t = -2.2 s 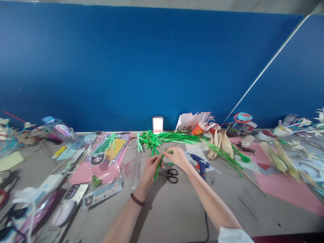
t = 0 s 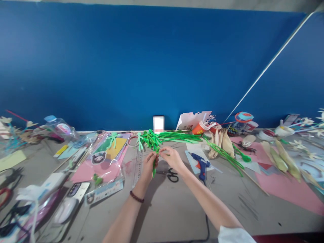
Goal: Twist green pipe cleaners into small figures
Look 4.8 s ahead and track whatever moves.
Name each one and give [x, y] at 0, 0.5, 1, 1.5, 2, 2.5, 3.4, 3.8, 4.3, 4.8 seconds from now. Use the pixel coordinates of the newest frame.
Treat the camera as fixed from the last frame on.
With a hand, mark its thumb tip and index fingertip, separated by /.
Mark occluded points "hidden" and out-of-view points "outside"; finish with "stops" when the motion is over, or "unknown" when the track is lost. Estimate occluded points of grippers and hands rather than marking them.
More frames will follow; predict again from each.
green pipe cleaner figure with long tail: [155, 161] [156, 162] [157, 160] [158, 159] [161, 150] [160, 154] [161, 158] [161, 160] [161, 166] [164, 168]
left hand: [158, 154]/[156, 158] [157, 154]/[157, 159] [158, 155]/[159, 158] [160, 154]/[160, 157] [159, 154]/[160, 152] [158, 158]/[160, 156] [162, 159]/[162, 160] [162, 162]/[162, 164] [161, 164]/[164, 165] [162, 165]/[165, 165]
right hand: [160, 153]/[160, 153] [160, 154]/[159, 155] [162, 151]/[162, 155] [163, 151]/[159, 148] [167, 150]/[163, 147] [167, 155]/[166, 155] [168, 159]/[168, 159] [169, 163]/[169, 162] [169, 164]/[169, 164] [168, 164]/[169, 165]

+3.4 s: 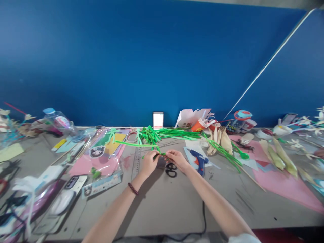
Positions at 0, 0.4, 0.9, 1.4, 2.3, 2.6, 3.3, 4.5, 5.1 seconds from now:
green pipe cleaner figure with long tail: [159, 153] [159, 155] [159, 160] [162, 162] [161, 162] [160, 162] [164, 163] stops
left hand: [160, 154]/[160, 156] [160, 157]/[160, 159] [159, 159]/[162, 160] [160, 160]/[163, 160] [159, 160]/[162, 160] [159, 160]/[162, 161] [158, 161]/[164, 160] [159, 161]/[163, 161] [162, 163]/[166, 164]
right hand: [166, 154]/[167, 154] [167, 157]/[167, 157] [167, 158]/[167, 159] [166, 159]/[167, 160] [166, 159]/[166, 161] [166, 160]/[167, 161] [167, 160]/[167, 162] stops

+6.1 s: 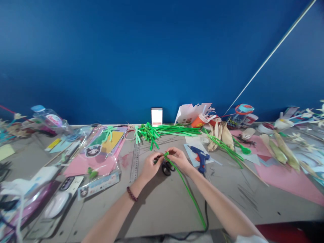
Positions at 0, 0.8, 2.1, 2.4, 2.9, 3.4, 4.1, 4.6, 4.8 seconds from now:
right hand: [167, 156]/[167, 152] [165, 156]/[166, 156] [166, 157]/[167, 160] [166, 158]/[166, 160] [169, 153]/[169, 158] [167, 154]/[166, 154] stops

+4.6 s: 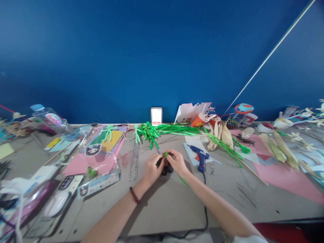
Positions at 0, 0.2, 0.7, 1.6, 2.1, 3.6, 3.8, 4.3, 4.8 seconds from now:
green pipe cleaner figure with long tail: [166, 155] [164, 154] [156, 148] [158, 150] [163, 154] [157, 159] [156, 160] [157, 163] [158, 167]
left hand: [164, 159]/[165, 160] [163, 158]/[163, 160] [155, 150]/[155, 151] [153, 154]/[157, 152] [158, 157]/[162, 155] [156, 164]/[154, 171] [156, 166]/[154, 169] [158, 166]/[155, 169] [157, 170]/[154, 173]
right hand: [166, 156]/[163, 154] [165, 155]/[164, 153] [168, 154]/[163, 152] [172, 151]/[162, 152] [164, 157]/[169, 159] [157, 165]/[159, 165] [158, 165]/[161, 167] [161, 165]/[165, 168] [160, 171]/[161, 172]

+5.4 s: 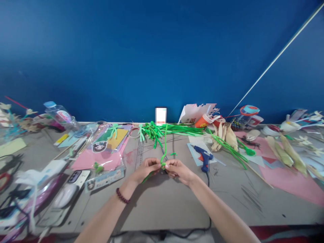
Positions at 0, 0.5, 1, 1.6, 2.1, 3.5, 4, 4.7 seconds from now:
green pipe cleaner figure with long tail: [163, 163] [163, 162] [163, 163] [165, 163] [162, 161] [158, 158] [155, 155] [160, 157]
single green pipe cleaner: hidden hidden hidden hidden [191, 140] [184, 131] [179, 126] hidden
left hand: [162, 166]/[159, 170] [162, 164]/[160, 168] [163, 164]/[160, 167] [160, 164]/[163, 165] [161, 164]/[162, 163] [156, 159]/[157, 158] [154, 156]/[158, 156] [158, 160]/[160, 158]
right hand: [166, 166]/[167, 170] [166, 165]/[171, 169] [166, 163]/[169, 167] [165, 162]/[166, 165] [167, 164]/[164, 166] [185, 129]/[184, 129] [180, 127]/[180, 127] [166, 156]/[166, 156]

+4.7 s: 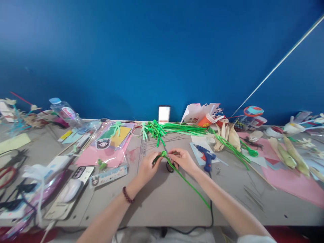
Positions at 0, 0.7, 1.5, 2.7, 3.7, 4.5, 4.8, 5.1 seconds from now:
green pipe cleaner figure with long tail: [164, 155] [167, 158] [167, 158] [167, 160] [167, 166] [168, 169] [167, 168] [168, 162]
left hand: [162, 158]/[164, 156] [164, 160]/[166, 162] [165, 161]/[166, 162] [166, 159]/[164, 166] [166, 164]/[166, 170] [169, 167]/[163, 174] [169, 166]/[162, 173] [167, 161]/[163, 168]
right hand: [169, 154]/[169, 155] [168, 159]/[169, 161] [168, 159]/[169, 160] [172, 157]/[171, 156] [171, 163]/[166, 164] [171, 164]/[168, 168] [171, 163]/[168, 168] [173, 159]/[168, 159]

